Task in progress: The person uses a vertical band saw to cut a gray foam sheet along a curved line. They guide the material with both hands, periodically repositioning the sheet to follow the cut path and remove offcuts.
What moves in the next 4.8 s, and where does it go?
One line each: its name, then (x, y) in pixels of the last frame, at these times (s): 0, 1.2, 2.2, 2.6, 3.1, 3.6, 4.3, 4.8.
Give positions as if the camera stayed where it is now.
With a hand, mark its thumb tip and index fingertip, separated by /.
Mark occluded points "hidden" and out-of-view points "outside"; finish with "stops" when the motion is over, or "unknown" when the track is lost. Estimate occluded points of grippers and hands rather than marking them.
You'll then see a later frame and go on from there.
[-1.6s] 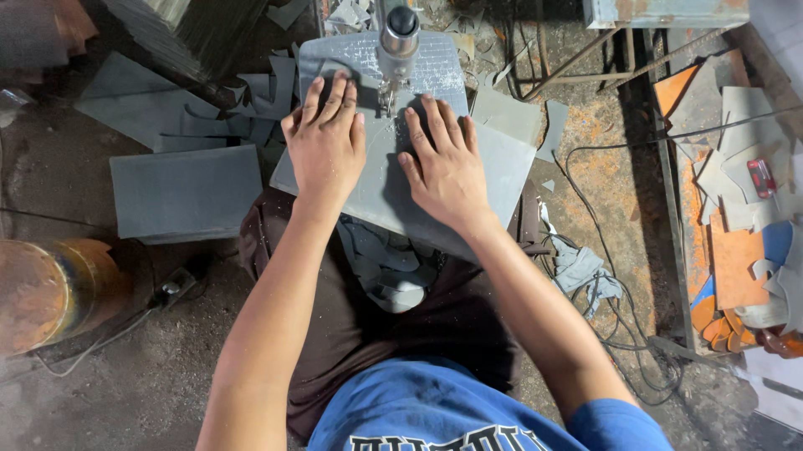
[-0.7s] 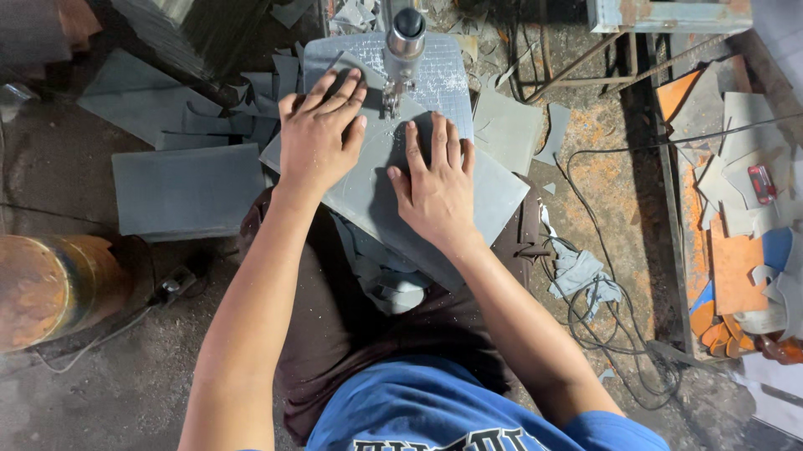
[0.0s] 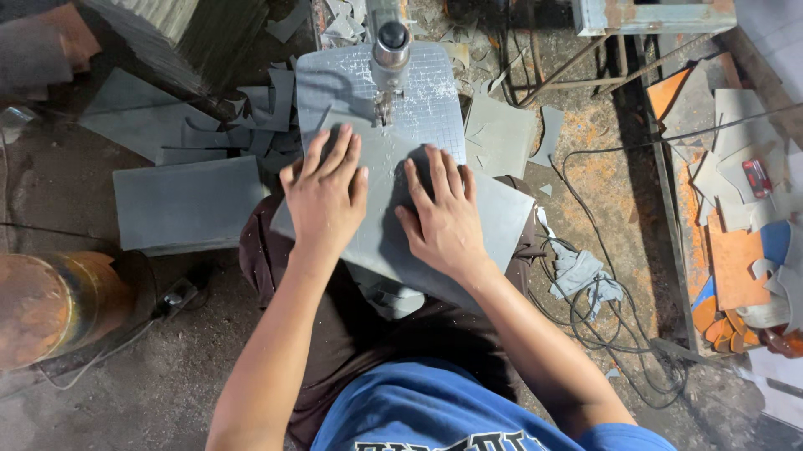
gray foam sheet: (399, 207) (426, 176) (434, 162) (435, 161) (436, 157) (434, 154) (434, 142) (434, 139)
left hand: (362, 168)/(354, 137) (363, 180)/(362, 156) (367, 171)/(366, 150) (368, 167)/(368, 148) (366, 161)/(368, 145) (363, 153)/(368, 138) (361, 143)/(366, 128) (362, 134)/(366, 122)
right hand: (399, 210)/(408, 159) (426, 157)/(418, 118) (426, 136)/(417, 98) (425, 132)/(419, 94) (425, 127)/(419, 90) (425, 121)/(422, 85) (424, 106)/(420, 70) (425, 100)/(421, 65)

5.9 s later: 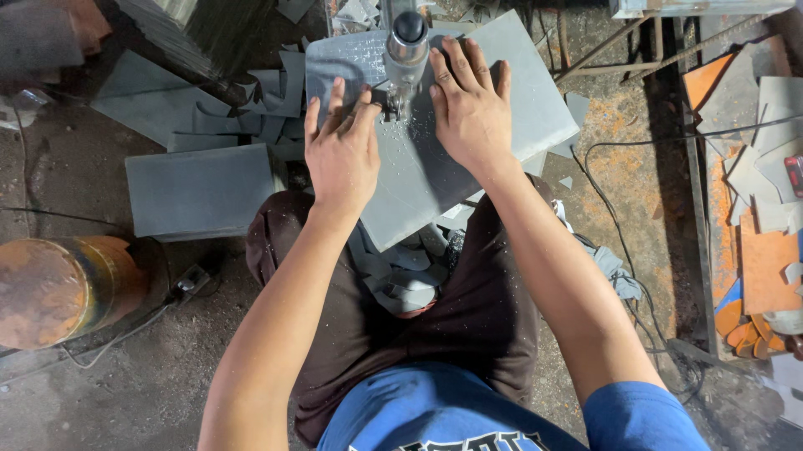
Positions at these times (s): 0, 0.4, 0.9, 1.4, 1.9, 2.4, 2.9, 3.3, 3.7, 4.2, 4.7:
gray foam sheet: (445, 130) (396, 180) (380, 177) (372, 173) (367, 171) (364, 168) (363, 165) (364, 163) (364, 162) (369, 161) (372, 158)
left hand: (370, 121)/(374, 113) (335, 112)/(324, 96) (367, 117)/(336, 75) (366, 112)/(337, 70) (365, 106)/(342, 62) (362, 99)/(344, 59) (358, 93)/(342, 54) (356, 91)/(341, 52) (353, 88)/(340, 51) (347, 90)/(333, 54) (345, 90)/(329, 52)
right hand: (438, 90)/(438, 51) (444, 175)/(452, 129) (419, 181)/(437, 136) (414, 179)/(434, 134) (406, 180)/(435, 139) (403, 175)/(431, 136) (403, 167)/(428, 127) (403, 161)/(426, 123) (403, 155)/(425, 119) (410, 146)/(424, 109) (414, 140)/(422, 106)

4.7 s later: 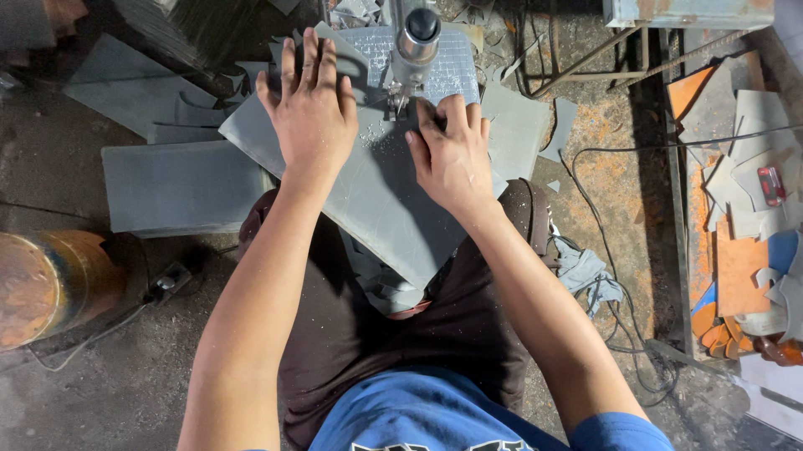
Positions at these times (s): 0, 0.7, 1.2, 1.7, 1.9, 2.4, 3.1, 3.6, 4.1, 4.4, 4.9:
gray foam sheet: (368, 155) (378, 157) (388, 153) (392, 154) (393, 153) (398, 159) (403, 154) (403, 152) (402, 150) stops
left hand: (341, 83)/(325, 43) (346, 129)/(318, 70) (351, 136)/(318, 82) (353, 138)/(316, 89) (352, 138)/(314, 91) (348, 157)/(316, 113) (388, 197)/(362, 156) (376, 188)/(361, 152) (372, 185)/(360, 151) (370, 182)/(359, 149) unknown
right hand: (412, 138)/(421, 103) (419, 122)/(418, 100) (433, 184)/(453, 139) (438, 174)/(452, 128) (439, 173)/(452, 128) (451, 158)/(452, 116) (458, 144)/(455, 104) (458, 141)/(455, 103) (458, 137)/(454, 99) stops

